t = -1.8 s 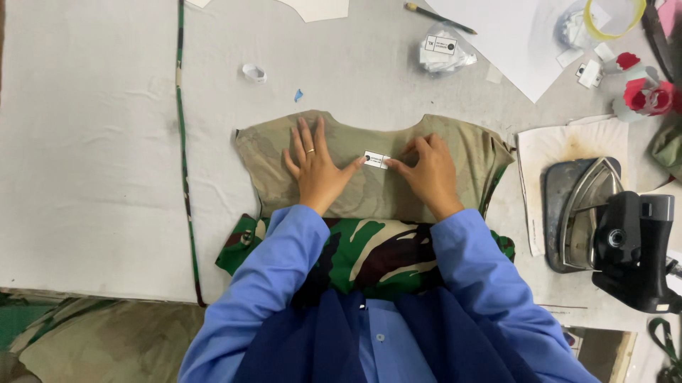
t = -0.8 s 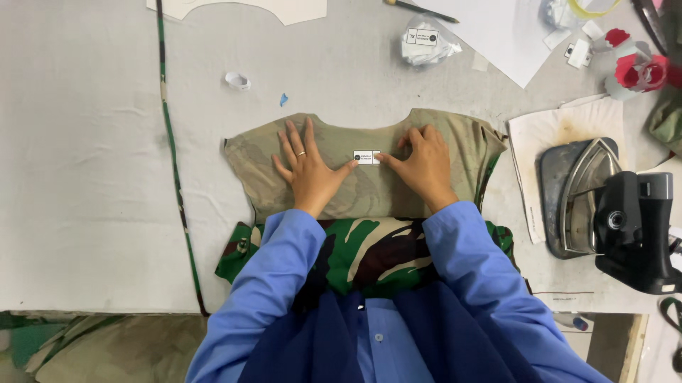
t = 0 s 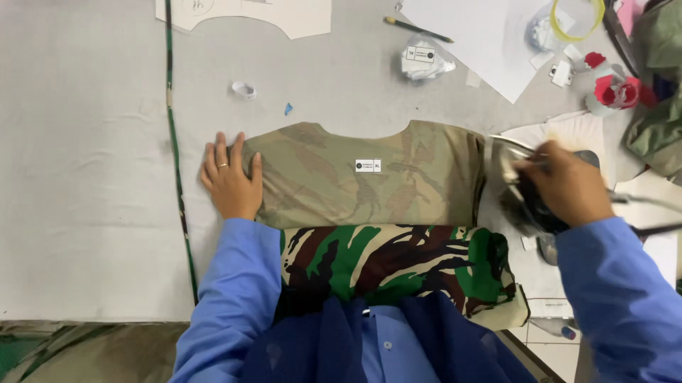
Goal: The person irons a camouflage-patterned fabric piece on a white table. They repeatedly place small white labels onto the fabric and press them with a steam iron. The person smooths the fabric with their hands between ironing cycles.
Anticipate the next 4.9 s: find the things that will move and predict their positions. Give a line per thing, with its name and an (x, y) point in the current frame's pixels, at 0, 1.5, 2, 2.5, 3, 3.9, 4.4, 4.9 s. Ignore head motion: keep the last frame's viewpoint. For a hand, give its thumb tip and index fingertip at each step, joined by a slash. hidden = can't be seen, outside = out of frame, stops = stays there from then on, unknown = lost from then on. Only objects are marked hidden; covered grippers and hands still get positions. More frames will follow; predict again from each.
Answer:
black steam iron: (538, 189) (602, 215) stops
small white size label: (420, 54) (420, 54) (420, 54) (420, 54) (420, 54) (415, 49) (447, 60) (397, 156)
camouflage fabric piece: (378, 261) (379, 262) (374, 265) (370, 179) (361, 178) stops
left hand: (257, 155)/(242, 136) (380, 294)/(372, 273) (289, 289)/(293, 269) (294, 137)/(280, 138) (276, 143)/(259, 138) (309, 139)/(303, 136) (351, 179)/(350, 142) (349, 184)/(344, 161)
right hand: (516, 165)/(536, 164) (388, 274)/(392, 275) (462, 275)/(450, 257) (436, 131)/(447, 129) (444, 125)/(444, 121) (411, 56)/(416, 43) (447, 65)/(441, 57) (395, 154)/(384, 142)

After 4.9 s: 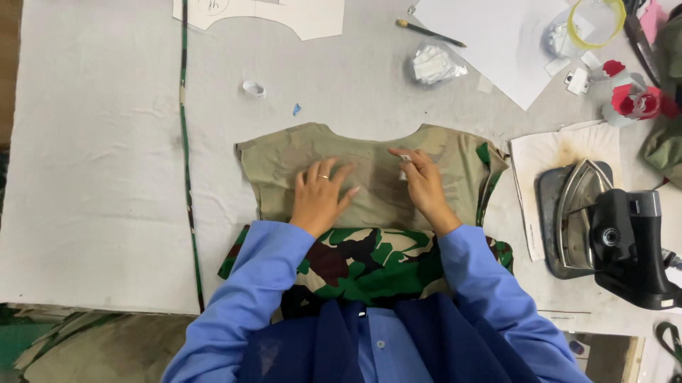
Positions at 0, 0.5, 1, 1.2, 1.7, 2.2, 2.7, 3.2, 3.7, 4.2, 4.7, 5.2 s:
black steam iron: (616, 234) (616, 234) (616, 234) (616, 234) (616, 234) (528, 193) (412, 169) (601, 225) (612, 227) stops
small white size label: (405, 165) (372, 162) stops
camouflage fabric piece: (371, 263) (371, 263) (371, 263) (371, 263) (371, 263) (371, 263) (371, 263) (371, 263) (381, 261) (395, 266) (370, 239) (372, 205)
left hand: (355, 191)/(351, 167) (363, 172)/(326, 131) (359, 171)/(310, 127) (358, 173)/(312, 129) (340, 154)/(299, 124) (275, 148)/(259, 130) (244, 150)/(236, 137) (319, 201)/(303, 171) (403, 323)/(390, 295) (345, 284)/(359, 270) (271, 246)/(270, 230) (293, 145)/(283, 144)
right hand: (404, 163)/(392, 150) (374, 163)/(384, 149) (382, 171)/(407, 156) (382, 171)/(406, 156) (453, 171)/(480, 149) (513, 176)/(533, 157) (381, 175)/(389, 144) (622, 194)/(643, 215) (402, 308)/(420, 301) (446, 300)/(450, 296) (473, 260)/(476, 250) (409, 275)/(414, 240)

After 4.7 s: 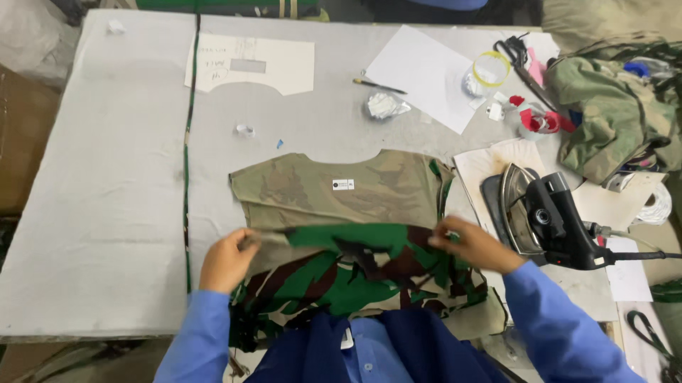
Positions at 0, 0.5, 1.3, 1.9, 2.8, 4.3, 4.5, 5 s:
small white size label: hidden hidden hidden hidden hidden (397, 133) (347, 205) (351, 210)
camouflage fabric piece: (346, 243) (347, 216) (343, 200) stops
left hand: (259, 248)/(259, 237) (278, 169)/(270, 172) (270, 164)/(263, 168) (258, 190)/(246, 180) (338, 209)/(332, 185) (322, 207)/(315, 183) (304, 193)/(280, 176) (334, 196)/(294, 169)
right hand: (432, 246)/(434, 239) (382, 269)/(383, 239) (405, 163)/(410, 158) (433, 193)/(433, 198) (361, 211)/(363, 186) (378, 128)/(378, 126) (350, 212)/(347, 204) (353, 199)/(370, 190)

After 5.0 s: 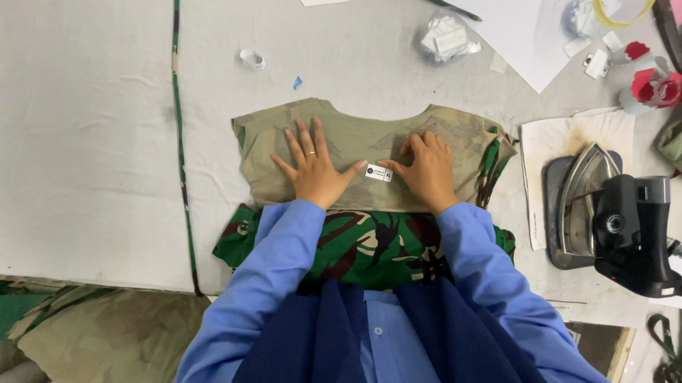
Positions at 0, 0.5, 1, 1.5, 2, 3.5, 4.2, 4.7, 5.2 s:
small white size label: (378, 172) (377, 158) stops
left hand: (363, 164)/(315, 121) (363, 161)/(310, 115) (364, 160)/(310, 114) (364, 161)/(311, 115) (354, 152)/(312, 116) (253, 142)/(240, 121) (373, 266)/(371, 256) (371, 277)/(360, 272) (372, 279)/(365, 275)
right hand: (384, 165)/(407, 156) (381, 165)/(410, 153) (384, 162)/(413, 154) (385, 164)/(412, 155) (410, 164)/(434, 153) (629, 168)/(650, 173) (373, 291)/(386, 262) (384, 278)/(396, 279) (396, 274)/(405, 279)

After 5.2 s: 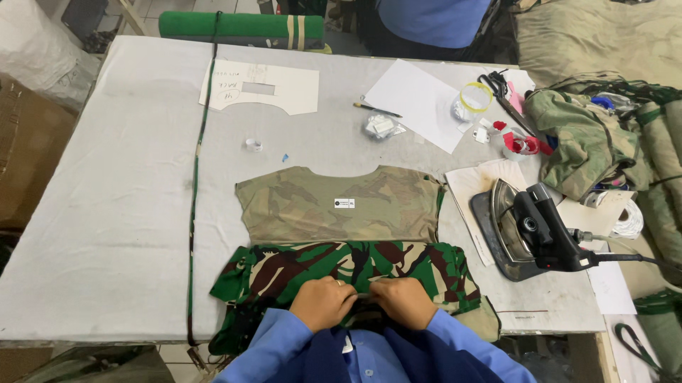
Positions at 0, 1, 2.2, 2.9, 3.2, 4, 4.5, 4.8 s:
small white size label: hidden hidden hidden hidden (382, 131) (344, 196) stops
camouflage fabric piece: (359, 271) (348, 230) (346, 207) stops
left hand: (355, 298)/(348, 299) (287, 233)/(269, 225) (320, 201)/(323, 186) (304, 195)/(282, 174) (338, 233)/(331, 228) (333, 199)/(303, 177) (337, 201)/(303, 173) (290, 187)/(269, 174)
right hand: (375, 296)/(383, 298) (422, 223)/(421, 212) (374, 193)/(377, 176) (381, 134)/(384, 129) (383, 128)/(388, 125) (352, 198)/(370, 189) (352, 198)/(372, 190) (493, 179)/(515, 166)

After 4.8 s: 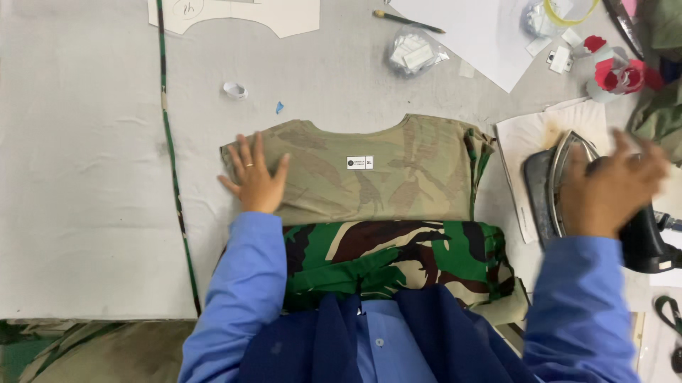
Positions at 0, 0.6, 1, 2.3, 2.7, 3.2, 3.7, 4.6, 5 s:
black steam iron: (610, 204) (384, 167) (463, 164) (604, 209) stops
camouflage fabric piece: (373, 257) (373, 257) (373, 257) (372, 255) (370, 245) (363, 178) (359, 180) stops
left hand: (287, 155)/(258, 132) (244, 158)/(233, 142) (243, 159)/(224, 145) (376, 296)/(364, 281) (279, 265)/(288, 255) (271, 144)/(263, 144) (272, 149)/(259, 152) (311, 162)/(286, 130) (307, 160)/(281, 129)
right hand: (573, 148)/(614, 132) (346, 178)/(352, 152) (428, 149)/(441, 126) (383, 286)/(393, 287) (455, 245)/(448, 235) (445, 138)/(456, 130) (446, 127)/(452, 127) (422, 61)/(423, 47) (423, 43)/(422, 33)

